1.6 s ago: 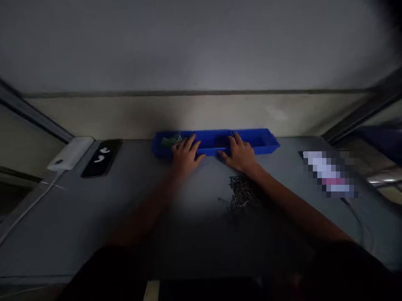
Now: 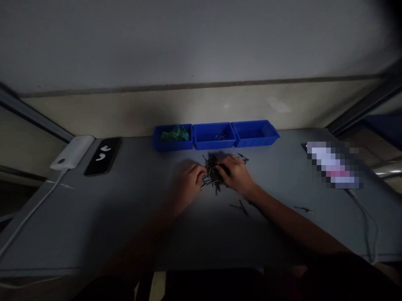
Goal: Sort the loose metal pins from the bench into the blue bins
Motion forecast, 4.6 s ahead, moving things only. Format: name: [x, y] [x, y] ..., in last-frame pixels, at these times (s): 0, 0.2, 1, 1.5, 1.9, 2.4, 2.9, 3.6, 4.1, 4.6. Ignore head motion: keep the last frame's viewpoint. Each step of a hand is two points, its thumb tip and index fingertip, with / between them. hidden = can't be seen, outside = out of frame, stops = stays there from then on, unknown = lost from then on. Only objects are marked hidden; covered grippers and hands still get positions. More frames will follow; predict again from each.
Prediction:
thin metal pin: hidden hidden hidden [202, 164] [199, 161] [213, 163] [215, 167] stops
left hand: [202, 173]/[206, 172] [201, 171]/[205, 169] [202, 166]/[206, 165] [199, 165]/[202, 159] [193, 160]/[197, 156] [208, 163]/[210, 164] [211, 167]/[212, 165] [211, 168]/[212, 167] [211, 168]/[210, 174] [211, 168]/[212, 165]
right hand: [218, 166]/[216, 166] [221, 164]/[219, 164] [216, 168]/[214, 167] [219, 171]/[217, 169] [218, 171]/[216, 169] [219, 170]/[216, 163] [220, 170]/[220, 173] [220, 170]/[220, 174] [221, 170]/[218, 168] [220, 172]/[221, 175]

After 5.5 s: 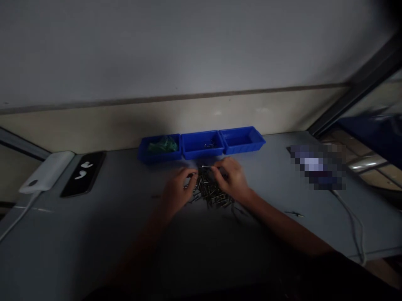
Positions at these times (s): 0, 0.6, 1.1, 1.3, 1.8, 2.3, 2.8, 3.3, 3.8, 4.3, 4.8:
left hand: [196, 176]/[198, 174] [193, 181]/[195, 181] [190, 181]/[193, 182] [191, 181]/[192, 182] [189, 179]/[189, 181] [192, 172]/[195, 169] [192, 179]/[195, 177] [198, 186]/[200, 183] stops
right hand: [214, 170]/[213, 170] [217, 132]/[222, 133] [309, 171]/[329, 166] [306, 174]/[323, 168] [303, 174]/[323, 165] [246, 176]/[248, 163] [206, 185]/[203, 181] [207, 186]/[207, 190] [206, 187]/[203, 186] [205, 188]/[202, 184] [206, 187]/[204, 189]

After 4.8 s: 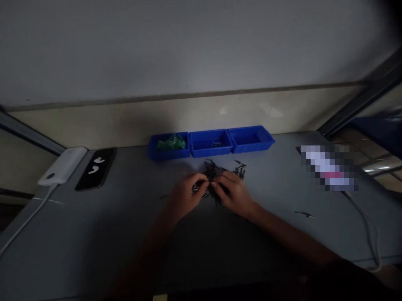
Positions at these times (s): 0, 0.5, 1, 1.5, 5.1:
left hand: [207, 183]/[208, 182] [203, 177]/[205, 178] [203, 179]/[205, 177] [207, 183]/[209, 182] [192, 185]/[200, 181]
right hand: [215, 184]/[212, 186] [217, 181]/[214, 182] [232, 141]/[235, 138] unknown

